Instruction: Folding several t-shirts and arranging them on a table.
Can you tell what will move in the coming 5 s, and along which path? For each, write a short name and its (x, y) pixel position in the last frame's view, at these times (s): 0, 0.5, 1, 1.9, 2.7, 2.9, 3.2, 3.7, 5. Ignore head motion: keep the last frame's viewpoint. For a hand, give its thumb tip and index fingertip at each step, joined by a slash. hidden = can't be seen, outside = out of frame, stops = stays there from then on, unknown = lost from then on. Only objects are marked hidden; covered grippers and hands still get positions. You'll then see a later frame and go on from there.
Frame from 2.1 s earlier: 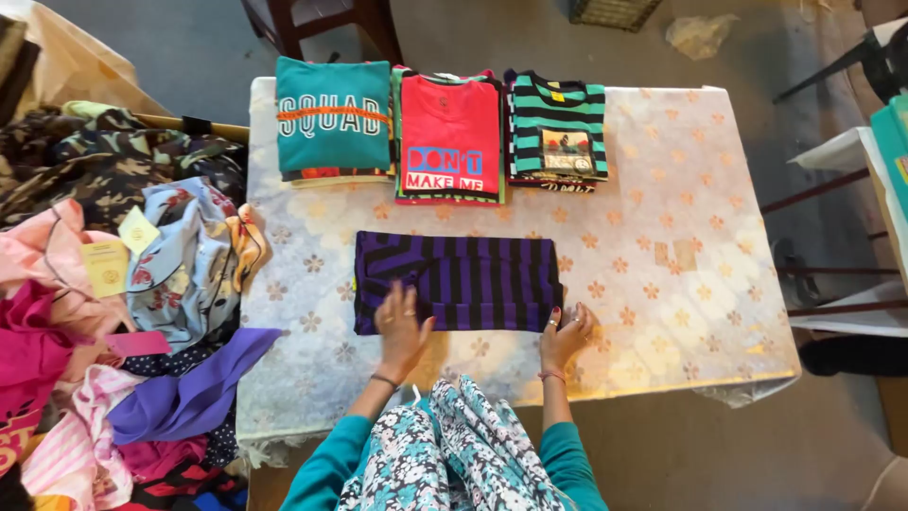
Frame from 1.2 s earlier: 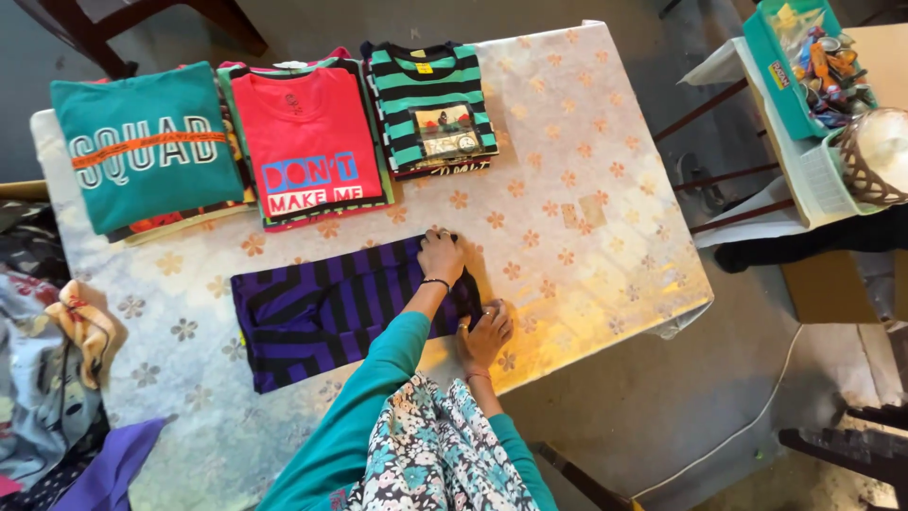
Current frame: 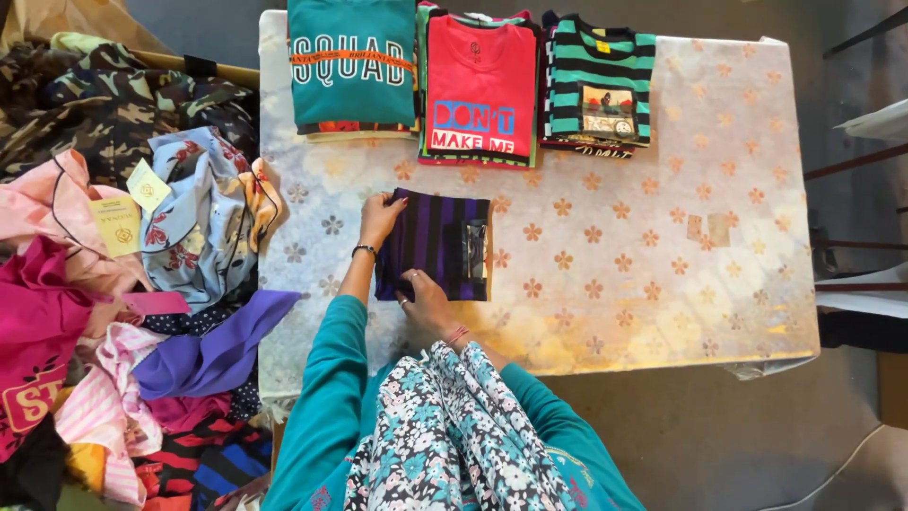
purple and black striped t-shirt: (437, 247) (427, 243) (425, 245) (433, 253) (465, 302) (476, 304) (459, 291) (454, 281) (454, 276)
left hand: (406, 199)/(400, 201) (400, 198)/(392, 175) (425, 226)/(413, 190) (399, 202)/(382, 184) (408, 304)/(420, 280) (422, 284)/(421, 270) (423, 235)/(412, 235) (407, 241)/(400, 231) (410, 231)/(403, 244)
right hand: (398, 294)/(403, 277) (385, 290)/(390, 274) (388, 299)/(394, 261) (391, 306)/(389, 282) (528, 312)/(521, 296) (537, 273)/(531, 261) (517, 250)/(509, 256) (521, 239)/(513, 239) (495, 249)/(511, 237)

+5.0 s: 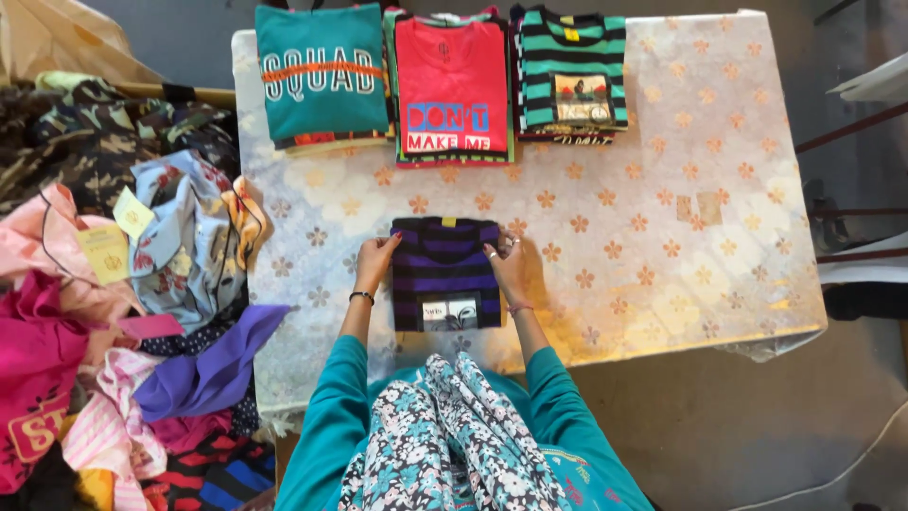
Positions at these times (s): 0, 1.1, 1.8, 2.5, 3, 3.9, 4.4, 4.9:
purple and black striped t-shirt: (445, 274) (449, 280) (610, 131) (610, 78) stops
blue and black striped t-shirt: (241, 477) (241, 477) (241, 477) (241, 477) (241, 477) (241, 477) (319, 443) (298, 396)
left hand: (398, 233)/(394, 246) (413, 281)/(404, 252) (549, 149)/(553, 114) (535, 146)/(505, 112) (523, 279)/(529, 251) (288, 350)/(245, 351) (298, 430)/(246, 454) (250, 392)/(261, 379)
right hand: (486, 244)/(501, 230) (492, 281)/(493, 251) (647, 157)/(663, 121) (624, 135)/(640, 115) (589, 237)/(599, 219) (566, 292)/(576, 271) stops

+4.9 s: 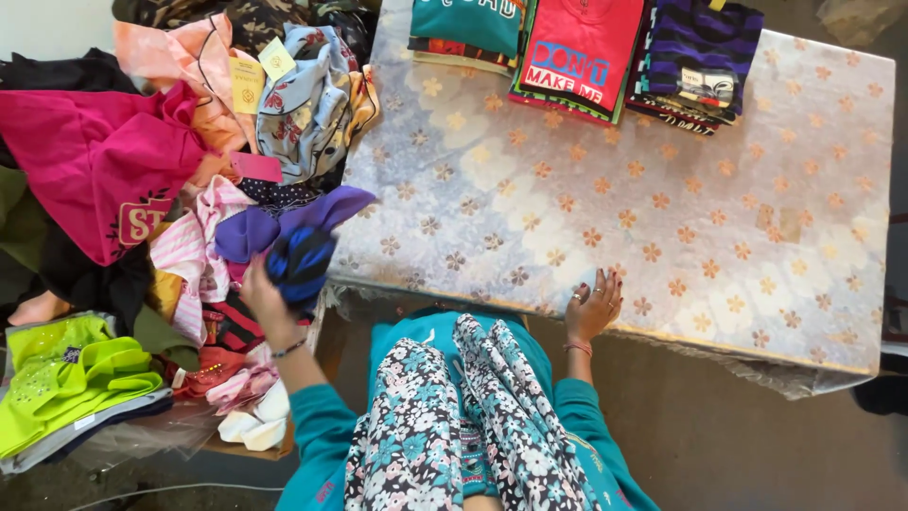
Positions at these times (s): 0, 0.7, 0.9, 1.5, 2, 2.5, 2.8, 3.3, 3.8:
blue and black striped t-shirt: (299, 267) (472, 206) (485, 206) (498, 233) (542, 255) (552, 255) (592, 229) (565, 191) (571, 162)
left hand: (255, 262)/(269, 256) (451, 247)/(425, 224) (468, 249)/(463, 234) (487, 256)/(478, 213) (561, 257)/(567, 231) (551, 242)/(556, 223) (571, 274)/(558, 224) (515, 156)/(511, 144) (524, 106)/(509, 96)
right hand: (584, 287)/(600, 268) (579, 297)/(598, 280) (577, 295)/(595, 278) (572, 288)/(596, 273) (543, 289)/(542, 282) (550, 270)/(553, 245) (580, 235)/(578, 215) (577, 191)/(583, 165) (623, 153)/(620, 153)

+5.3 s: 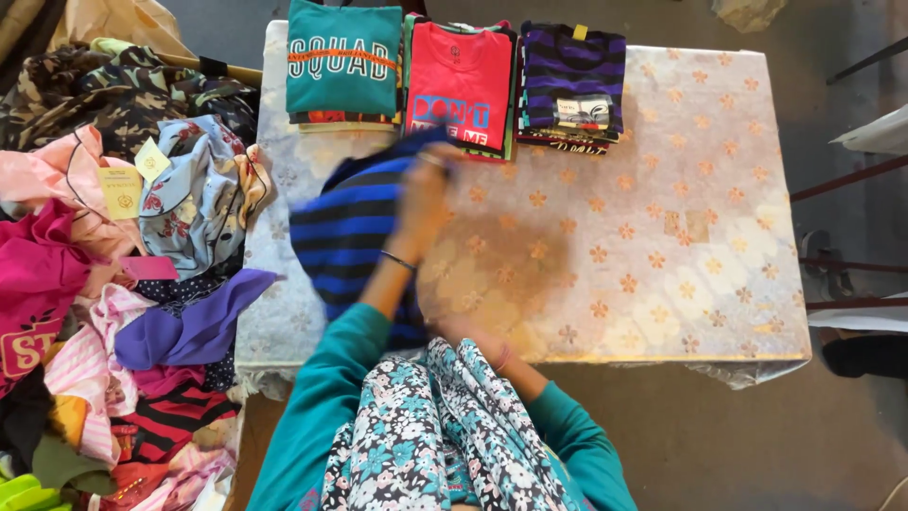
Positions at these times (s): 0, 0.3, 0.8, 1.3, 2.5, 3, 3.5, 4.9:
blue and black striped t-shirt: (363, 234) (435, 230) (438, 224) (441, 218) (440, 227) (436, 254) (439, 253) (445, 238)
left hand: (438, 175)/(458, 158) (511, 287)/(524, 259) (411, 293)/(405, 274) (355, 265)/(357, 259) (343, 286)/(350, 276) (333, 316)/(335, 302) (371, 187)/(351, 183) (404, 262)/(389, 235)
right hand: (439, 336)/(430, 325) (462, 334)/(460, 312) (504, 273)/(530, 248) (545, 289)/(538, 271) (540, 305)/(534, 294) (547, 331)/(536, 327) (509, 188)/(528, 179) (542, 259)/(553, 263)

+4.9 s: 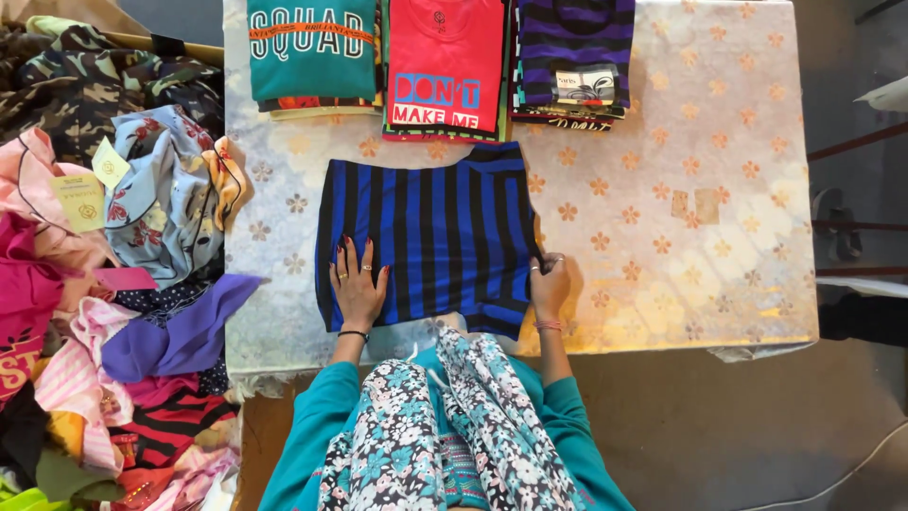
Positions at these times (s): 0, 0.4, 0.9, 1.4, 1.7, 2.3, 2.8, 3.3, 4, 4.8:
left hand: (386, 267)/(368, 240) (382, 286)/(358, 260) (355, 311)/(326, 298) (337, 318)/(333, 318) (328, 317)/(313, 309) (326, 251)/(335, 250) (335, 271)/(309, 268) (328, 283)/(310, 280) (369, 238)/(372, 216) (346, 232)/(349, 227)
right hand: (531, 257)/(543, 260) (509, 294)/(533, 278) (515, 321)/(532, 311) (516, 325)/(527, 323) (515, 334)/(527, 334) (540, 268)/(537, 263) (513, 274)/(533, 277) (530, 292)/(550, 292) (480, 239)/(493, 213) (516, 238)/(512, 226)

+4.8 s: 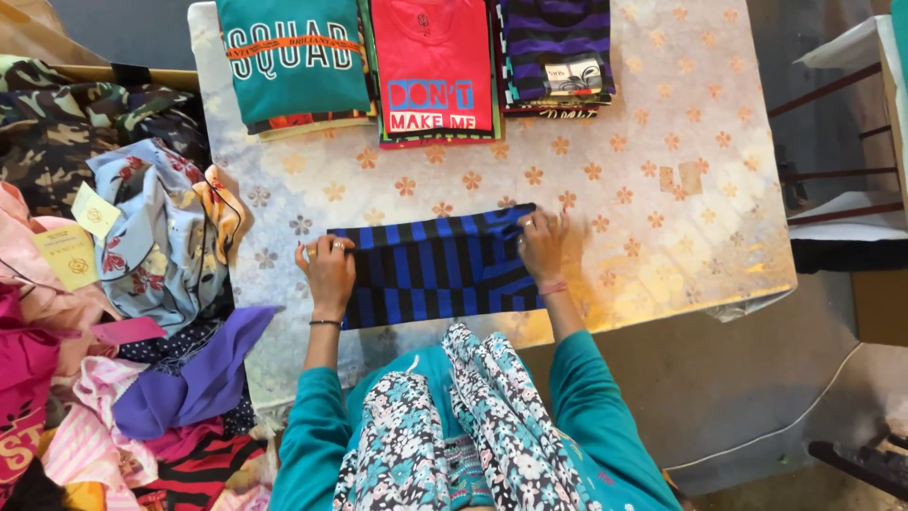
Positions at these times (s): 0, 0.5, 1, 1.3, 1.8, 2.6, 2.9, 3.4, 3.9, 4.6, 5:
blue and black striped t-shirt: (434, 268) (433, 271) (435, 272) (435, 272) (435, 272) (431, 263) (447, 266) (481, 260) stops
left hand: (350, 255)/(352, 249) (347, 262)/(349, 256) (394, 245)/(381, 220) (396, 251)/(372, 221) (321, 256)/(293, 256) (338, 245)/(314, 259) (369, 239)/(350, 239) (521, 234)/(504, 230) (514, 249)/(509, 233) (467, 250)/(449, 215) (474, 270)/(470, 237)
right hand: (523, 236)/(519, 226) (527, 266)/(524, 255) (481, 242)/(498, 214) (504, 235)/(528, 203) (559, 256)/(582, 241) (578, 270)/(598, 263) (578, 272)/(598, 265) (580, 271)/(601, 263) (575, 270)/(595, 263) (571, 273)/(593, 267) (513, 291)/(527, 289)

